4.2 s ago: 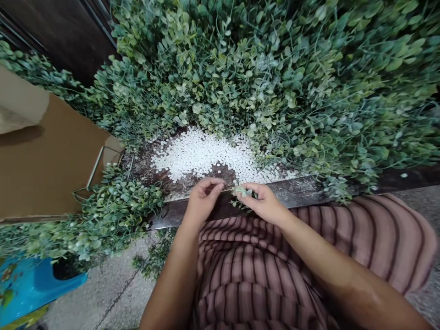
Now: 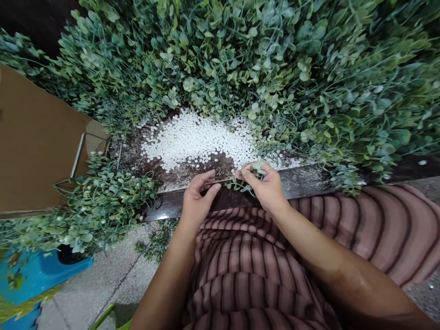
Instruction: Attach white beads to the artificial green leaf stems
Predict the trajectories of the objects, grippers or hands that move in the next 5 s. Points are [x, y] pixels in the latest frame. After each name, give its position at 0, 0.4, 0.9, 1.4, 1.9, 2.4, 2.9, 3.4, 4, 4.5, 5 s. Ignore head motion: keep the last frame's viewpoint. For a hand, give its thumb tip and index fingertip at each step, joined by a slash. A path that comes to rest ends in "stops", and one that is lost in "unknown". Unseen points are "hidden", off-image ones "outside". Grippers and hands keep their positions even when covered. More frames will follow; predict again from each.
small green artificial leaf sprig: [244, 181] [245, 188] [232, 197] [232, 195] [230, 189] [233, 189] [233, 190] [232, 189] [233, 190] stops
left hand: [221, 186]/[218, 173] [226, 190]/[231, 186] [227, 186]/[234, 177] [198, 170]/[198, 165] [210, 171]/[211, 170] [229, 181]/[228, 176] [229, 180]/[227, 177] [229, 180]/[227, 177] [232, 180]/[229, 178] [231, 184]/[228, 182] [233, 185]/[227, 184]
right hand: [240, 171]/[244, 173] [254, 182]/[247, 187] [228, 192]/[226, 191] [229, 182]/[231, 189] [229, 180]/[231, 187] [231, 179]/[231, 182] [231, 179]/[231, 184] [232, 179]/[232, 182] [233, 180]/[233, 185] [235, 182]/[237, 189] [234, 184]/[236, 191]

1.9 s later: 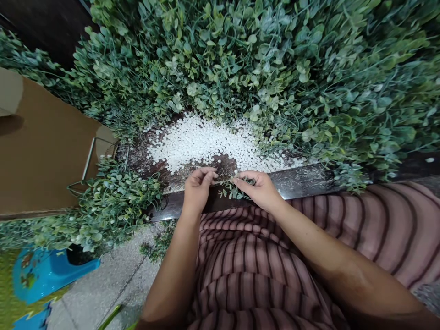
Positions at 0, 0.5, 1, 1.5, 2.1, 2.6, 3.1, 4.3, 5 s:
left hand: [214, 172]/[215, 170] [232, 180]/[231, 176] [233, 179]/[231, 177] [233, 179]/[230, 177] [235, 180]/[232, 178] [234, 183]/[232, 181] [237, 185]/[231, 184] [243, 179]/[237, 179] [239, 175]/[235, 175]

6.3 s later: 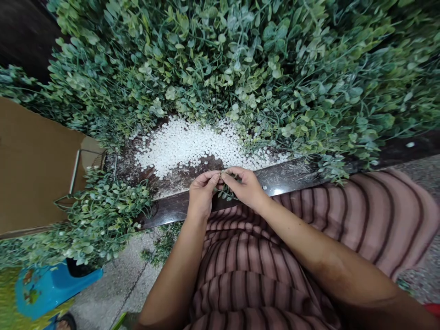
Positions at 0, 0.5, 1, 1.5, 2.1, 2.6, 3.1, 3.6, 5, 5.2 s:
left hand: [223, 175]/[219, 173] [220, 177]/[219, 174] [220, 180]/[216, 178] [219, 180]/[218, 178] [220, 181]/[218, 178] [219, 184]/[215, 183] [220, 182]/[217, 180] [219, 182]/[215, 181] [218, 180]/[218, 180] [220, 180]/[218, 181]

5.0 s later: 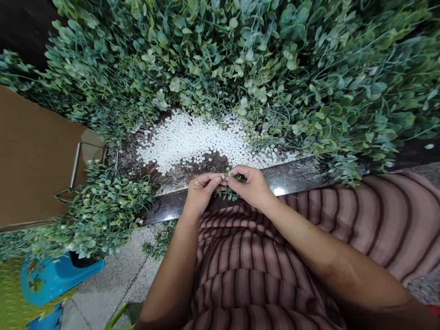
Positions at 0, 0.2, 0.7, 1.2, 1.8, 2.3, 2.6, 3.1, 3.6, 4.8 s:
left hand: [224, 179]/[223, 178] [226, 179]/[224, 179] [227, 177]/[223, 178] [228, 176]/[223, 177] [227, 175]/[225, 175] [228, 175]/[225, 176] [231, 177]/[226, 178] [226, 173]/[224, 171] [225, 174]/[226, 173] [225, 175]/[229, 170]

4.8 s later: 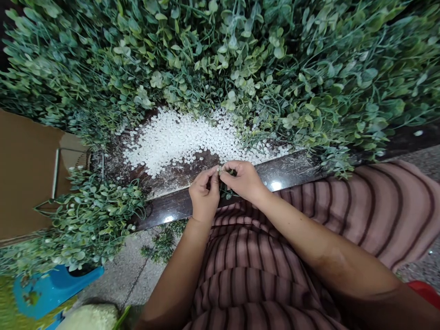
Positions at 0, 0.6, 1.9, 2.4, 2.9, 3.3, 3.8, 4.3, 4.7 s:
small green artificial leaf sprig: [226, 183] [228, 183] [224, 180] [232, 170] [230, 174] [227, 178] [232, 178] stops
left hand: [216, 174]/[220, 169] [216, 175]/[221, 167] [211, 180]/[209, 178] [200, 167]/[202, 161] [199, 163]/[200, 162] [213, 172]/[210, 170] [217, 174]/[214, 172] stops
right hand: [221, 174]/[225, 181] [222, 173]/[226, 179] [214, 188]/[217, 182] [227, 171]/[226, 175] [222, 175]/[225, 183] [216, 180]/[217, 185] [218, 178]/[220, 182] stops

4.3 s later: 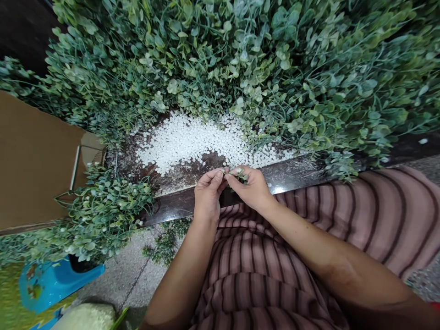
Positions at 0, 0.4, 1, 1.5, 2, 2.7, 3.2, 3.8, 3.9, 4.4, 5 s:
small green artificial leaf sprig: [239, 176] [239, 176] [240, 176] [240, 175] [239, 174] [240, 176] [238, 177] [235, 173] [232, 175] [223, 170] [220, 172]
left hand: [225, 172]/[222, 172] [225, 171]/[223, 171] [227, 173]/[226, 172] [226, 172]/[225, 171] [227, 171]/[227, 169] [230, 173]/[232, 172] [228, 170]/[228, 170] [232, 183]/[229, 178] [233, 182]/[230, 180] [221, 175]/[217, 175] [222, 177]/[218, 176]
right hand: [227, 176]/[228, 180] [228, 176]/[229, 180] [230, 176]/[230, 180] [229, 174]/[228, 179] [229, 173]/[227, 177] [231, 174]/[232, 178] [226, 174]/[232, 177] [226, 171]/[228, 172] [226, 182]/[225, 182] [243, 159]/[241, 161] [228, 174]/[235, 166]

